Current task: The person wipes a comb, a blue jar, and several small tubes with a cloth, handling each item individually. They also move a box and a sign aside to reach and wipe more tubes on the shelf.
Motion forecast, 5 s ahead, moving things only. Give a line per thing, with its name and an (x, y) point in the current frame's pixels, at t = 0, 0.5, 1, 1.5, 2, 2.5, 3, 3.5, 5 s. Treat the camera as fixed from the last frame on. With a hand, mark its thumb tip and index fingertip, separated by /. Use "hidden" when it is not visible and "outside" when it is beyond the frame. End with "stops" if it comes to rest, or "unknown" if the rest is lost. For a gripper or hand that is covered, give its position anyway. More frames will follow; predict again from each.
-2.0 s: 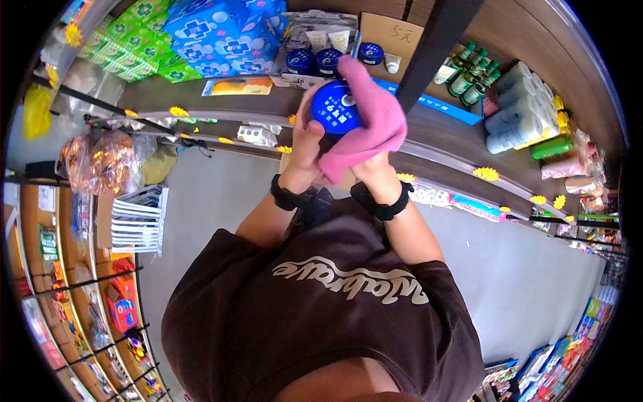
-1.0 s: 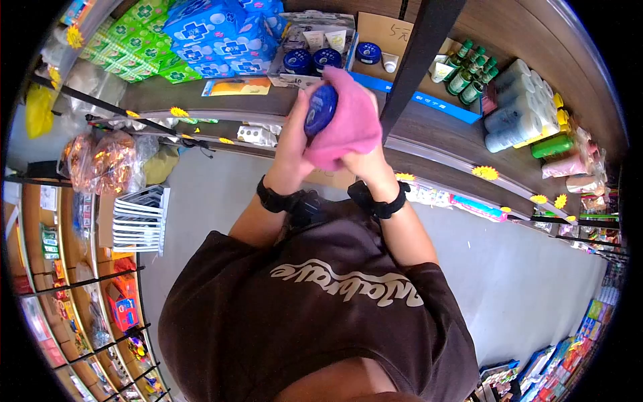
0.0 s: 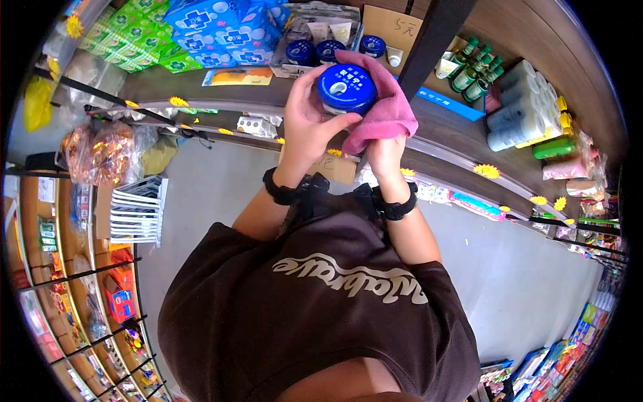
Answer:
pink cloth: (388, 113) (358, 92) (348, 79) (300, 71) (317, 67) (314, 64) (346, 73) (368, 89) (376, 87)
round blue jar: (347, 89) (330, 90) (308, 75) (286, 57) (303, 55) (300, 47) (296, 65) (302, 41) (298, 42)
round blue jar: (373, 45) (373, 45) (373, 45) (373, 45) (373, 45) (373, 45) (373, 45) (373, 45) (373, 16)
left hand: (360, 115)/(328, 63) (345, 116)/(327, 60) (311, 97)/(293, 46) (290, 83)/(283, 43) (299, 88)/(295, 50) (300, 67)/(284, 41) (305, 77)/(287, 43) (312, 50)/(296, 25) (378, 36)/(391, 5)
right hand: (370, 104)/(372, 62) (340, 99)/(352, 55) (348, 73)/(345, 64) (289, 63)/(301, 43) (308, 64)/(314, 52) (313, 57)/(332, 33) (366, 67)/(357, 55) (383, 100)/(381, 82) (361, 94)/(379, 82)

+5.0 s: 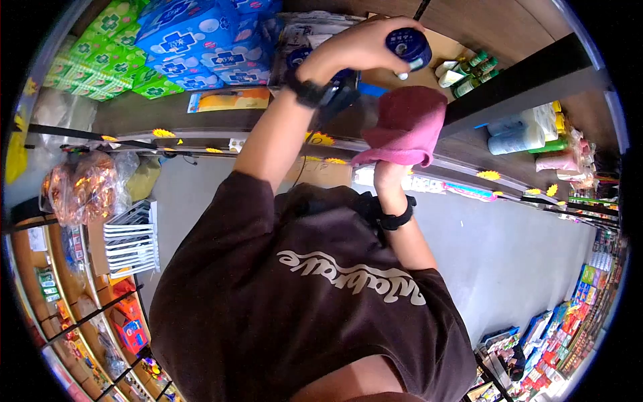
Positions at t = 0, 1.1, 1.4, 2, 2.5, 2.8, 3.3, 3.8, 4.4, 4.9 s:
pink cloth: (406, 126) (352, 112) (336, 114) (367, 122) (395, 123) (403, 124) (402, 116) (393, 125) (399, 119) (391, 120)
round blue jar: (408, 48) (314, 98) (301, 101) (328, 113) (356, 116) (377, 113) (384, 103) (387, 102) (385, 103) (364, 105)
left hand: (407, 67)/(421, 31) (299, 110)/(297, 72) (275, 97)/(291, 73) (294, 98)/(330, 82) (328, 111)/(355, 92) (350, 106)/(357, 85) (393, 161)/(367, 87) (319, 97)/(321, 103) (340, 102)/(332, 100) (350, 112)/(355, 82)
right hand: (395, 138)/(405, 116) (350, 100)/(354, 80) (333, 106)/(333, 92) (359, 115)/(354, 100) (392, 115)/(387, 97) (399, 118)/(393, 94) (414, 103)/(404, 86) (429, 99)/(414, 85) (429, 104)/(417, 85) (365, 108)/(376, 85)

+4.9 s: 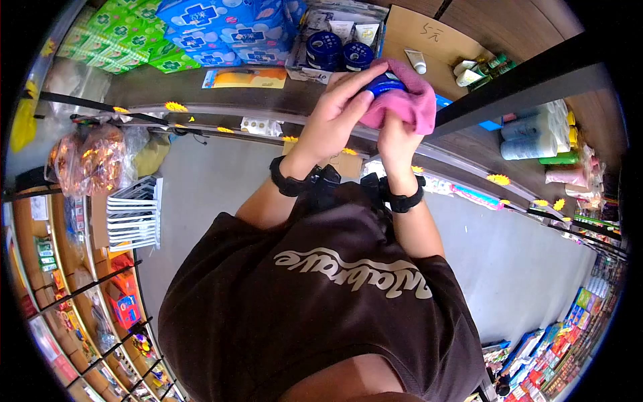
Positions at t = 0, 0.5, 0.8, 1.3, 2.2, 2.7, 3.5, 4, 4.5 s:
pink cloth: (408, 103) (394, 107) (392, 102) (375, 102) (375, 109) (385, 114) (396, 115) (401, 116) (394, 121)
round blue jar: (383, 85) (372, 80) (379, 80) (355, 76) (360, 98) (373, 89) (379, 96) (407, 45) (406, 49)
left hand: (368, 91)/(375, 63) (350, 72)/(349, 55) (363, 89)/(375, 74) (344, 72)/(343, 59) (359, 118)/(363, 76) (364, 105)/(358, 62) (380, 115)/(384, 66) (407, 57)/(415, 25) (393, 50)/(400, 40)
right hand: (383, 88)/(395, 67) (401, 91)/(410, 67) (376, 93)/(392, 67) (356, 93)/(380, 73) (346, 112)/(371, 73) (389, 100)/(383, 83) (397, 97)/(395, 86) (421, 107)/(413, 100) (404, 114)/(395, 108)

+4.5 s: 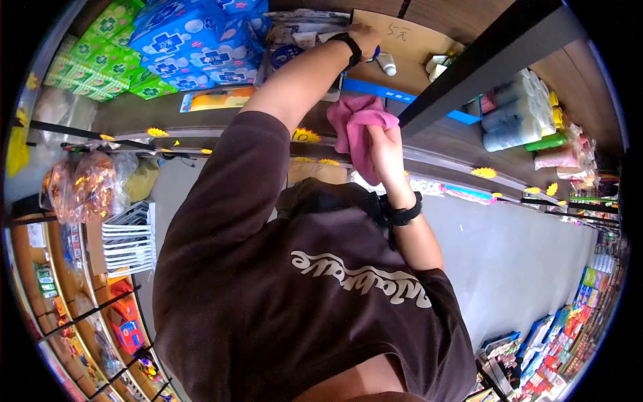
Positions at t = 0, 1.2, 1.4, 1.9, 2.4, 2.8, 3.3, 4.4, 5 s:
pink cloth: (360, 127) (352, 128) (354, 129) (355, 132) (347, 130) (346, 133) (351, 134) (342, 130) (345, 134)
round blue jar: (285, 56) (285, 56) (285, 56) (285, 56) (285, 56) (285, 56) (285, 56) (291, 59) (374, 49)
round blue jar: hidden hidden hidden hidden (332, 68) (378, 62) (370, 73) (360, 73) (360, 73)
left hand: (360, 55)/(367, 44) (368, 59)/(375, 60) (360, 60)/(373, 63) (359, 60)/(367, 54) (324, 80)/(337, 55) (377, 69)/(383, 47) (366, 78)/(367, 65) (296, 77)/(300, 44) (376, 60)/(371, 36)
right hand: (368, 117)/(359, 113) (361, 120)/(350, 117) (363, 119)/(353, 117) (363, 121)/(353, 119) (355, 118)/(345, 115) (354, 120)/(344, 117) (359, 123)/(350, 120) (350, 118)/(339, 118) (353, 124)/(344, 121)

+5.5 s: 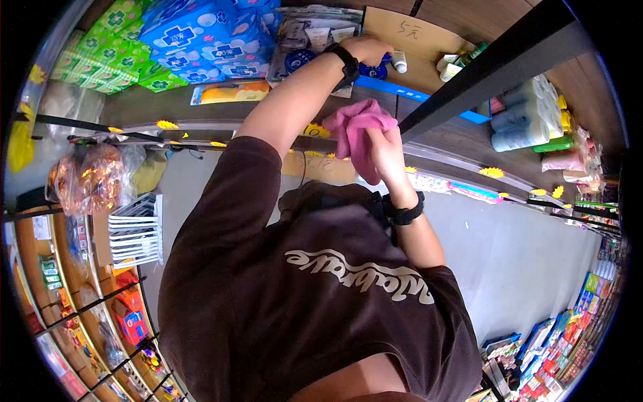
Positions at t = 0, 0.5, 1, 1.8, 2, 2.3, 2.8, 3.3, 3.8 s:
round blue jar: (382, 55) (379, 45) stops
round blue jar: (297, 59) (297, 59) (297, 59) (306, 62) (309, 55) (372, 58) (379, 63) (382, 63) (374, 64)
left hand: (374, 60)/(389, 52) (369, 43)/(385, 40) (372, 55)/(378, 54) (300, 75)/(307, 44) (305, 72)/(311, 42) (371, 69)/(373, 41) (377, 75)/(377, 48) (386, 74)/(379, 46) (317, 64)/(317, 40)

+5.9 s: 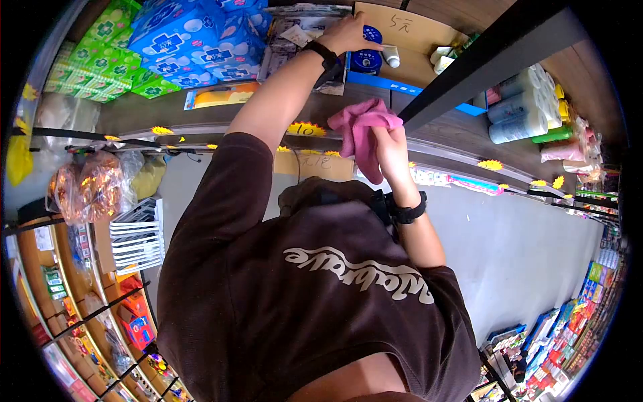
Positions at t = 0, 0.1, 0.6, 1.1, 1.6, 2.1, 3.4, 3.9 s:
round blue jar: (323, 66) (323, 66) (323, 66) (323, 66) (323, 66) (323, 66) (357, 44) (370, 55)
left hand: (371, 45)/(366, 15) (370, 47)/(369, 16) (366, 43)/(364, 16) (367, 40)/(361, 15) (331, 51)/(330, 29) (362, 36)/(368, 26) (357, 56)/(357, 26) (373, 65)/(371, 36)

